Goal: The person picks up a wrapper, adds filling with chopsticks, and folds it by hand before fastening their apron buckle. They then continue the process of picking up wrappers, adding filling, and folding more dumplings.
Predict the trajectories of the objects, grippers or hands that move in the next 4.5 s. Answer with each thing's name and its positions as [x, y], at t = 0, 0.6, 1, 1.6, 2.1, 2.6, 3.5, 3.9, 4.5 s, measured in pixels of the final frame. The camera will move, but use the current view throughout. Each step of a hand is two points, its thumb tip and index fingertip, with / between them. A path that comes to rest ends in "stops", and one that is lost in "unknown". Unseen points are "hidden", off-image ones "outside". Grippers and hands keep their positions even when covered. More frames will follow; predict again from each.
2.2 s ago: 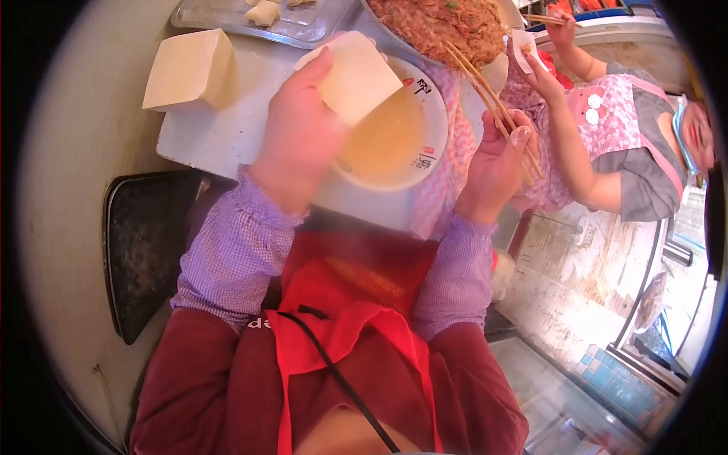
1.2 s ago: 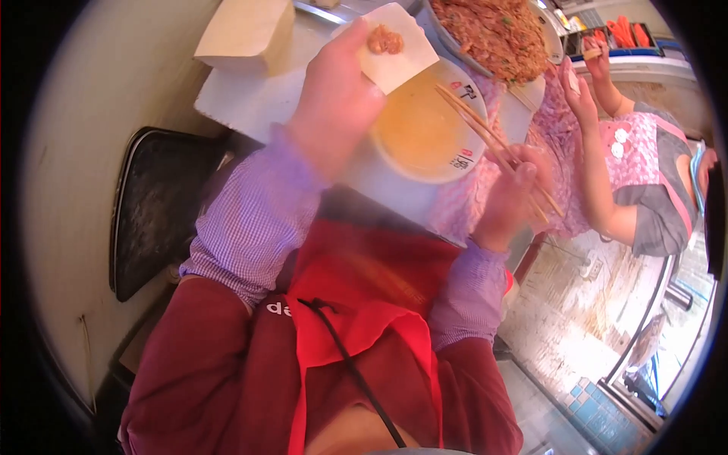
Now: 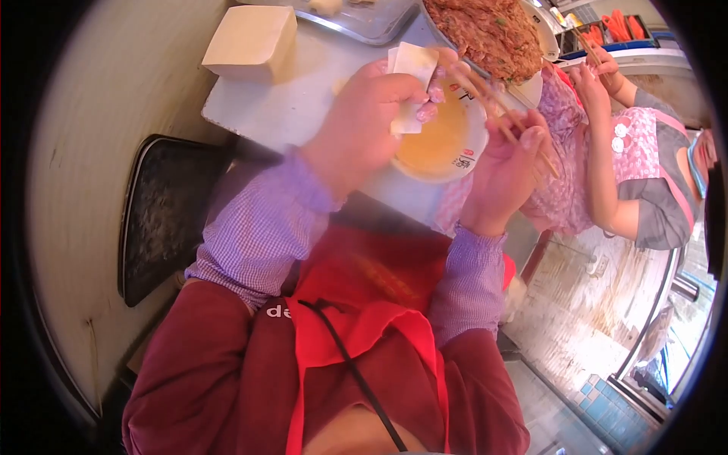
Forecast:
pair of wooden chopsticks: [504, 116] [473, 156] [486, 163] [522, 128] [535, 118] [518, 104] [507, 135] [488, 115] [483, 164]
square dumpling wrapper: [411, 82] [421, 86] [428, 106] hidden hidden hidden hidden hidden hidden
square dumpling wrapper: hidden hidden hidden hidden [262, 28] [391, 53] [400, 46] [414, 64] [321, 96]
left hand: [426, 90]/[448, 62] [408, 39]/[456, 43] [448, 102]/[452, 112] [251, 38]/[254, 23] [253, 12]/[253, 8] [388, 49]/[392, 20] [368, 27]/[381, 22] [382, 35]/[406, 34] [297, 41]/[315, 31]
right hand: [540, 133]/[526, 110] [439, 123]/[447, 118] [461, 121]/[481, 102] [576, 137]/[544, 100] [560, 129]/[551, 114] [544, 121]/[535, 105] [540, 138]/[528, 123] [534, 128]/[522, 110] [490, 146]/[483, 134]

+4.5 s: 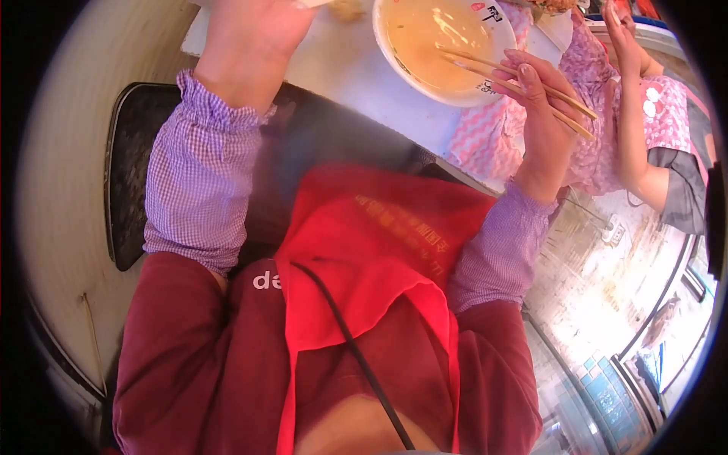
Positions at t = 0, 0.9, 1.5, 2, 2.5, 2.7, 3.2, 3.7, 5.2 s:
pair of wooden chopsticks: [519, 86] [510, 113] [505, 105] [560, 83] [541, 49] [552, 78] [532, 21] [508, 59] [598, 69]
square dumpling wrapper: [315, 3] [388, 102] [385, 55] outside [456, 1] outside outside outside hidden
left hand: outside [355, 66]/[379, 67] [333, 20]/[378, 13] outside outside outside outside outside outside
right hand: [528, 65]/[517, 51] [544, 100]/[530, 77] [559, 107]/[538, 79] [602, 101]/[589, 77] [579, 75]/[563, 53] [586, 80]/[569, 61] [582, 48]/[561, 22] [469, 19]/[462, 13] [626, 89]/[618, 71]

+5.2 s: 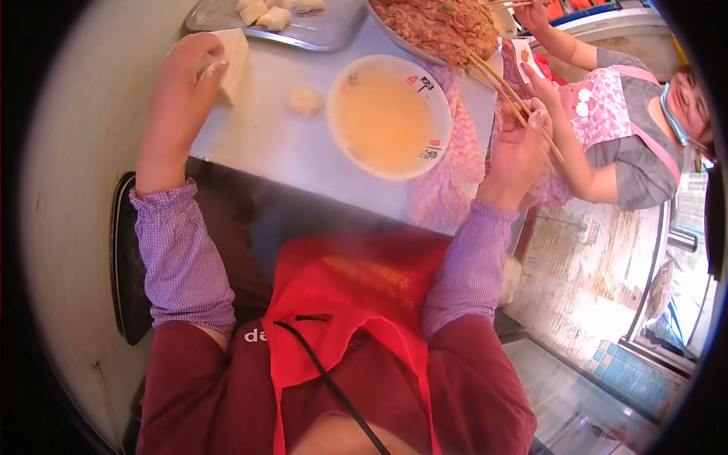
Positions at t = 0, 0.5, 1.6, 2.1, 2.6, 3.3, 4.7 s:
pair of wooden chopsticks: [518, 107] [505, 108] [455, 142] [471, 134] [460, 110] [494, 92] [446, 134]
square dumpling wrapper: [222, 55] [215, 55] [357, 70] [371, 80] [370, 83] [353, 75] [389, 107]
left hand: [221, 63]/[218, 48] [206, 44]/[208, 40] [333, 59]/[354, 55] [342, 59]/[395, 49] [341, 47]/[371, 44] [309, 42]/[354, 42] [407, 96]/[421, 100]
right hand: [545, 115]/[536, 101] [528, 118]/[519, 107] [471, 142]/[460, 131] [498, 133]/[480, 109] [515, 119]/[500, 87] [527, 97]/[517, 82] [409, 108]/[421, 95]

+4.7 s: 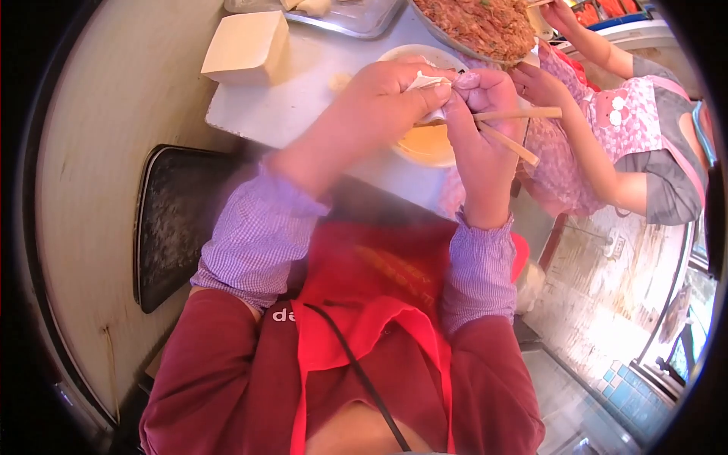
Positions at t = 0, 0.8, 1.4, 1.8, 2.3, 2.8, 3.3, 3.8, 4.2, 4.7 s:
pair of wooden chopsticks: [483, 122] [543, 94] [525, 87] [514, 80] [477, 94] [497, 99] [504, 73] [499, 69] [495, 88] [483, 81]
square dumpling wrapper: hidden [257, 37] [258, 7] [382, 45] [422, 51] [408, 57] [389, 45] [396, 49] [382, 39] [394, 63]
left hand: [447, 81]/[460, 87] [258, 45]/[256, 33] [231, 1]/outside [361, 25]/[377, 19] [395, 34]/[410, 31] [382, 35]/[402, 30] [360, 30]/[373, 24] [368, 36]/[384, 34] [341, 22]/[360, 19] [409, 57]/[431, 41]
right hand: [448, 93]/[461, 82] [574, 100]/[561, 81] [544, 89]/[534, 76] [532, 80]/[521, 66] [477, 80]/[474, 74] [520, 99]/[506, 81] [524, 70]/[514, 52] [521, 61]/[507, 46] [523, 80]/[507, 63] [523, 81]/[504, 62]

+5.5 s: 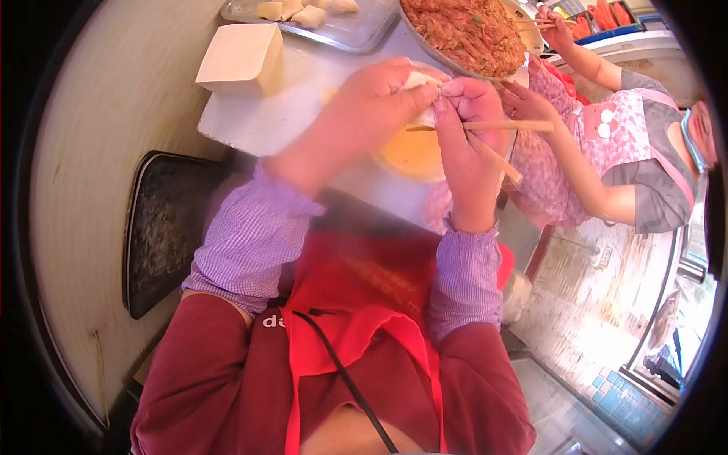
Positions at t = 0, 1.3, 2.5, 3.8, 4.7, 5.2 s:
pair of wooden chopsticks: [478, 131] [534, 122] [452, 129] [516, 106] [486, 110] [446, 139]
square dumpling wrapper: hidden [255, 47] [388, 76] [404, 87] [393, 89] [390, 78]
left hand: [431, 78]/[441, 84] [255, 57]/[252, 44] [378, 66]/[400, 64] [380, 51]/[412, 57] [404, 95]/[422, 68] [374, 39]/[419, 40]
right hand: [440, 101]/[447, 94] [552, 123]/[547, 111] [448, 125]/[446, 123] [538, 104]/[527, 81] [520, 109]/[503, 90] [402, 115]/[400, 114]

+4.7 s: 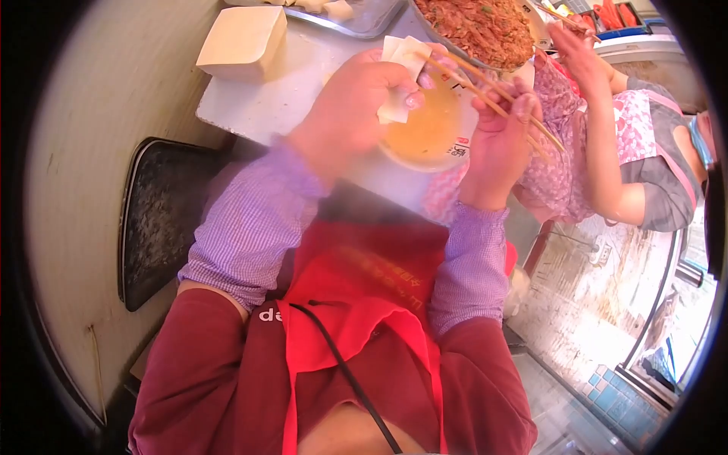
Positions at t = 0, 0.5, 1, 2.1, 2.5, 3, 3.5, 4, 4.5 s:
pair of wooden chopsticks: [496, 100] [456, 127] [479, 128] [550, 116] [531, 103] [523, 104] [486, 122] [487, 105] [503, 100]
square dumpling wrapper: [402, 74] [400, 62] [418, 89] hidden hidden hidden hidden hidden hidden
square dumpling wrapper: hidden hidden hidden [257, 30] [275, 13] [387, 56] [380, 40] [403, 58] [384, 66]
left hand: [413, 81]/[431, 55] [386, 20]/[431, 23] [434, 79]/[441, 85] [256, 40]/[256, 26] outside [366, 29]/[382, 27] [357, 24]/[372, 22] [373, 35]/[396, 29] [382, 32]/[408, 29]
right hand: [531, 101]/[514, 81] [411, 100]/[408, 100] [438, 93]/[458, 82] [570, 119]/[565, 107] [551, 110]/[542, 99] [531, 92]/[522, 80] [481, 107]/[476, 100] [507, 102]/[494, 82] [527, 98]/[515, 77]

